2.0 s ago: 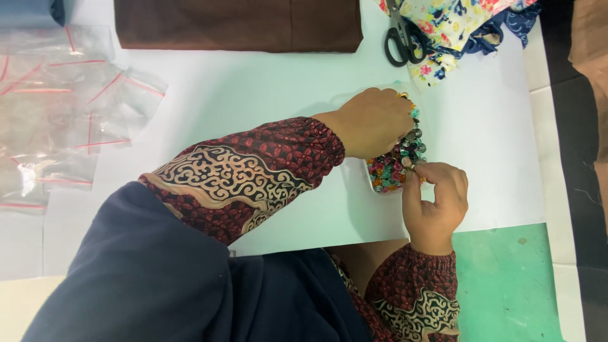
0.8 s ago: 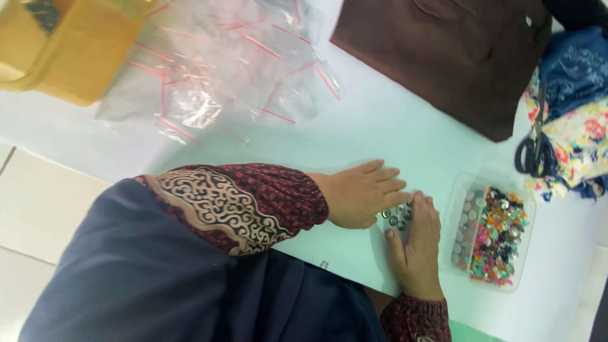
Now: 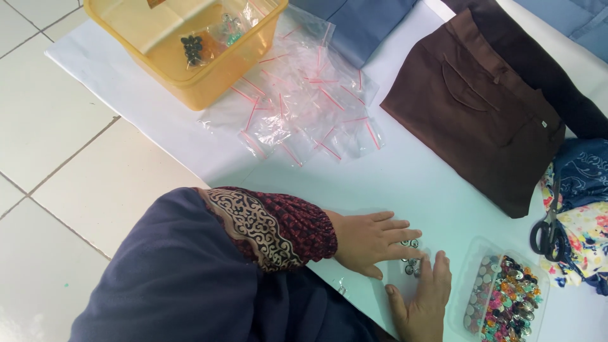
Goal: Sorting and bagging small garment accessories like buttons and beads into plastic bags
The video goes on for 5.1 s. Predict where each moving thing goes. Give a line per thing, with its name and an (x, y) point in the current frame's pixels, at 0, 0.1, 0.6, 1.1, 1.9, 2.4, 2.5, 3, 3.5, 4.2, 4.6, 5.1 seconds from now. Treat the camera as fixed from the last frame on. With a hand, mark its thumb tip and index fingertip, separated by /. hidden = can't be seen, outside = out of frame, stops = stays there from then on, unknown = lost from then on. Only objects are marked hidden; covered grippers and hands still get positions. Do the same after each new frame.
small clear zip bag with red seal: hidden hidden hidden hidden (410, 141) outside outside (590, 199) (542, 181) (542, 202) (536, 201) (480, 228)
left hand: (379, 278)/(421, 254) (386, 299)/(427, 276) outside outside (398, 156)/(396, 146) (574, 201)/(595, 198) (566, 194)/(584, 193) (554, 158)/(576, 152) (525, 222)/(607, 196) (527, 221)/(572, 186) (518, 227)/(564, 183) (469, 259)/(504, 221)
right hand: (391, 286)/(426, 255) (395, 300)/(433, 264) (330, 316)/(347, 270) (391, 334)/(379, 297) (458, 331)/(482, 281) outside outside outside (557, 217)/(547, 223) (593, 227)/(588, 215) (549, 231)/(534, 214) (530, 272)/(528, 254)

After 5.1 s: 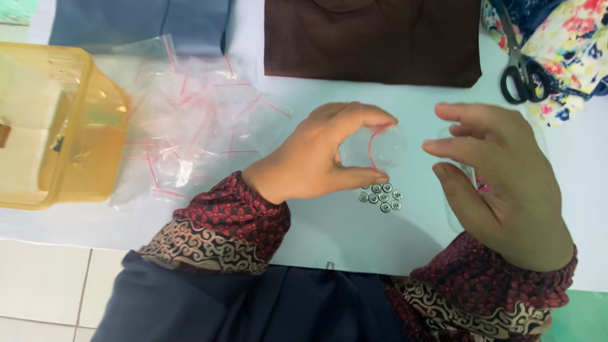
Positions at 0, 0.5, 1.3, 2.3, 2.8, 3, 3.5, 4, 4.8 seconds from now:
small clear zip bag with red seal: (375, 149) (359, 206) (356, 209) (355, 204) (339, 193) (359, 237) (353, 204) (326, 174) (344, 204)
round silver button: (395, 205) (397, 208) (379, 217) hidden hidden hidden hidden hidden hidden
round silver button: (397, 194) (397, 194) (397, 194) (408, 201) hidden hidden hidden hidden hidden
left hand: (386, 183)/(389, 129) (365, 230)/(369, 188) (365, 236)/(372, 194) (363, 230)/(368, 184) (355, 232)/(359, 179) (362, 263)/(377, 212) (357, 225)/(363, 183) (346, 208)/(341, 153) (347, 230)/(359, 185)
right hand: (441, 164)/(426, 149) (404, 207)/(400, 201) (383, 219)/(386, 210) (407, 202)/(411, 197) (394, 209)/(397, 201) (384, 209)/(391, 205) (392, 208)/(398, 203) (395, 182)/(393, 176) (389, 188)/(390, 183)

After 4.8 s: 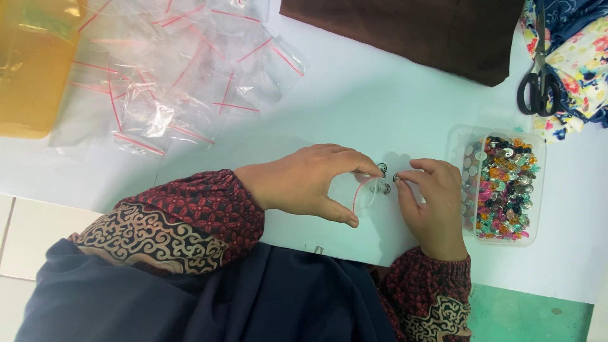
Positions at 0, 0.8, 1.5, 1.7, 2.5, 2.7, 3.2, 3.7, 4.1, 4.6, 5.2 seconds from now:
small clear zip bag with red seal: (357, 194) (357, 193) (357, 193) (359, 170) (355, 180) (356, 186) (355, 182) (357, 178) (359, 192) (358, 184) (356, 185)
round silver button: (385, 188) (381, 188) (377, 198) hidden hidden hidden hidden hidden hidden hidden hidden
round silver button: hidden hidden hidden hidden (388, 179) (398, 194) hidden hidden hidden hidden hidden
round silver button: (382, 168) (382, 168) (382, 168) (382, 168) (382, 168) (382, 168) (382, 168) (382, 168) (382, 168) (389, 176) (400, 187)
left hand: (356, 223)/(377, 174) (357, 214)/(374, 168) (355, 218)/(372, 174) (362, 195)/(374, 145) (359, 206)/(373, 159) (359, 211)/(372, 166) (367, 212)/(378, 152) (363, 204)/(373, 156) (361, 219)/(375, 175) (362, 212)/(376, 165) (358, 207)/(372, 164)
right hand: (398, 179)/(401, 174) (388, 190)/(392, 182) (384, 200)/(394, 193) (399, 184)/(404, 177) (393, 180)/(395, 177) (397, 196)/(403, 193) (386, 190)/(391, 186) (381, 187)/(388, 187) (398, 205)/(402, 197) (384, 172)/(385, 161) (396, 187)/(402, 184)

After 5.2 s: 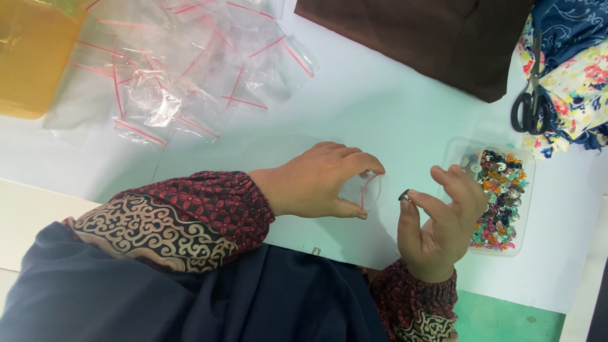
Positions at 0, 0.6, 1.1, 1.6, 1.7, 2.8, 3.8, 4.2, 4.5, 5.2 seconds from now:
small clear zip bag with red seal: (363, 191) (368, 190) (364, 180) (365, 176) (362, 164) (364, 187) (370, 188) (374, 192) (362, 208) (368, 170)
left hand: (364, 212)/(380, 171) (375, 213)/(389, 166) (368, 203)/(380, 160) (375, 202)/(382, 160) (376, 193)/(380, 149) (370, 216)/(384, 168) (369, 182)/(372, 181) (370, 180)/(372, 186) (367, 184)/(367, 193) (356, 186)/(350, 180)
right hand: (403, 195)/(408, 192) (373, 190)/(380, 185) (379, 189)/(384, 186) (406, 193)/(414, 182) (403, 186)/(409, 177) (396, 205)/(407, 192) (390, 201)/(398, 196) (395, 202)/(406, 200) (395, 207)/(408, 202) (373, 187)/(376, 181)

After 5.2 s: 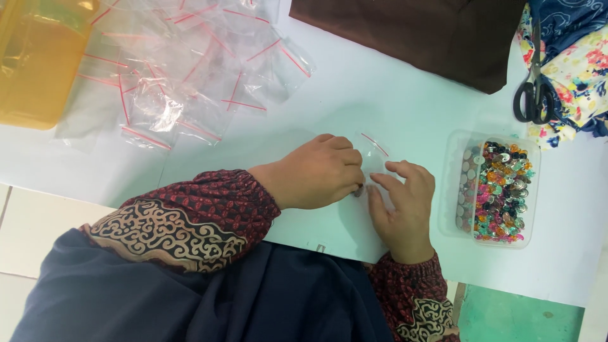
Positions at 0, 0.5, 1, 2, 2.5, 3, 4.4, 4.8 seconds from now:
small clear zip bag with red seal: (367, 165) (364, 166) (365, 165) (362, 163) (363, 167) (351, 164) stops
left hand: (356, 182)/(350, 176) (346, 189)/(348, 179) (346, 191)/(348, 180) (344, 182)/(346, 174) (343, 186)/(358, 164) (322, 185)/(346, 160) (313, 190)/(343, 162) (315, 186)/(345, 158)
right hand: (373, 182)/(375, 176) (357, 188)/(363, 179) (358, 188)/(363, 179) (359, 187)/(365, 172) (355, 202)/(366, 157) (352, 221)/(356, 161) stops

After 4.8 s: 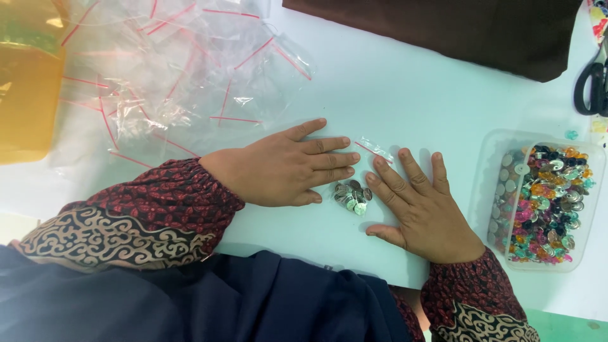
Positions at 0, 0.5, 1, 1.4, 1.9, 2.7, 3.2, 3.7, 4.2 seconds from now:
small clear zip bag with red seal: (361, 178) (359, 191) (350, 210) (345, 220) (358, 219) (362, 223) (227, 230) outside outside
left hand: (320, 199)/(355, 168) (319, 199)/(348, 184) (308, 219)/(337, 204) (302, 234)/(327, 220) (345, 199)/(351, 179) (365, 196)/(363, 193) (245, 187)/(243, 194) outside outside
right hand: (366, 232)/(367, 174) (361, 249)/(366, 191) (356, 265)/(362, 213) (354, 271)/(357, 221) (396, 221)/(398, 203) (393, 211)/(393, 211) (329, 179)/(328, 184) outside (23, 49)/(11, 42)

